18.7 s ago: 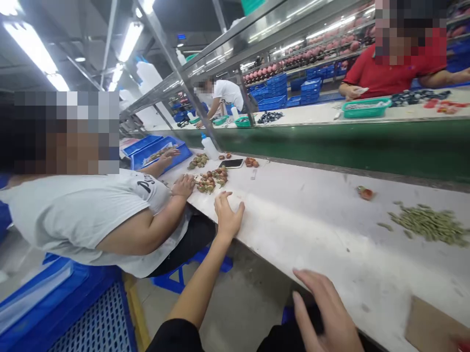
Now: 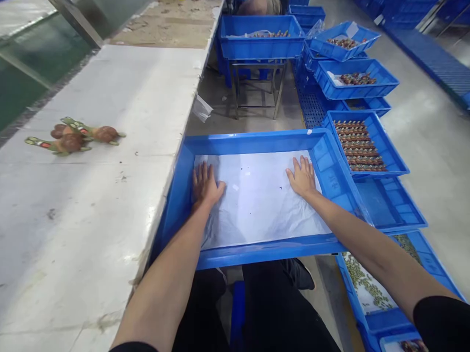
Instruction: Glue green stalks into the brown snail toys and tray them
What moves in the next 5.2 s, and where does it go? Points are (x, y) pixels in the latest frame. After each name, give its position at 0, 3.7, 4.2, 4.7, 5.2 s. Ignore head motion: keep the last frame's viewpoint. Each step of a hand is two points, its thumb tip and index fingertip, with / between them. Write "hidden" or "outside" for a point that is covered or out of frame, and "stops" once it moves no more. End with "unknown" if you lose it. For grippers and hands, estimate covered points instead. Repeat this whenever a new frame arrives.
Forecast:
right hand: (284, 173)/(290, 160) outside outside unknown

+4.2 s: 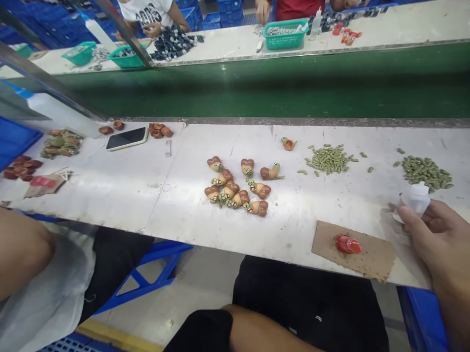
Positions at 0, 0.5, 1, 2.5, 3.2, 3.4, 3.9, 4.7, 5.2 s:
small translucent glue bottle: (413, 202) (435, 207) outside (414, 209) (352, 181) stops
brown snail toy: (257, 207) (257, 207) (273, 215) (312, 232) (310, 234) (308, 233) (292, 252) (344, 279) (335, 271)
small green stalk: hidden hidden hidden hidden hidden hidden (378, 189) (379, 274) (368, 251)
right hand: (390, 206)/(403, 209) (415, 203)/(431, 203) (465, 216)/(461, 212) (399, 213)/(417, 202) (358, 187)/(350, 166) (354, 170)/(345, 164) (372, 183)/(371, 188) (373, 273)/(376, 273) (377, 253)/(367, 249)

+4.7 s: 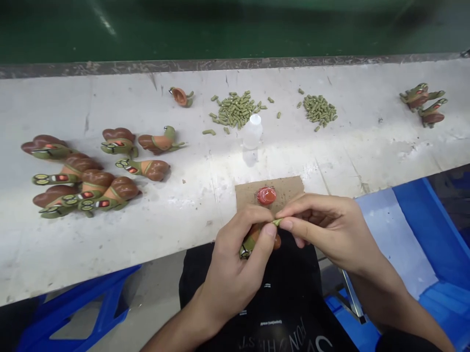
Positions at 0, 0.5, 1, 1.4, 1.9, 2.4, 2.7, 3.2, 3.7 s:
brown snail toy: (257, 240) (248, 235) (248, 232) (246, 227) (249, 223) (254, 225) (269, 230) (271, 232) (274, 239)
small green stalk: (277, 223) (277, 200) (278, 198) (278, 197) (291, 191) (302, 188) (292, 207) (287, 213) (288, 220)
left hand: (274, 224)/(281, 233) (253, 231)/(260, 217) (253, 229)/(259, 224) (255, 218)/(256, 216) (258, 216)/(256, 214) (262, 222)/(260, 214) (283, 226)/(279, 217) (290, 229)/(287, 223) (292, 240)/(293, 227)
right hand: (272, 224)/(274, 223) (284, 199)/(276, 199) (283, 200)/(276, 202) (279, 196)/(278, 199) (290, 190)/(290, 194) (300, 187)/(302, 191) (290, 204)/(292, 207) (279, 214)/(287, 214) (289, 220)/(288, 225)

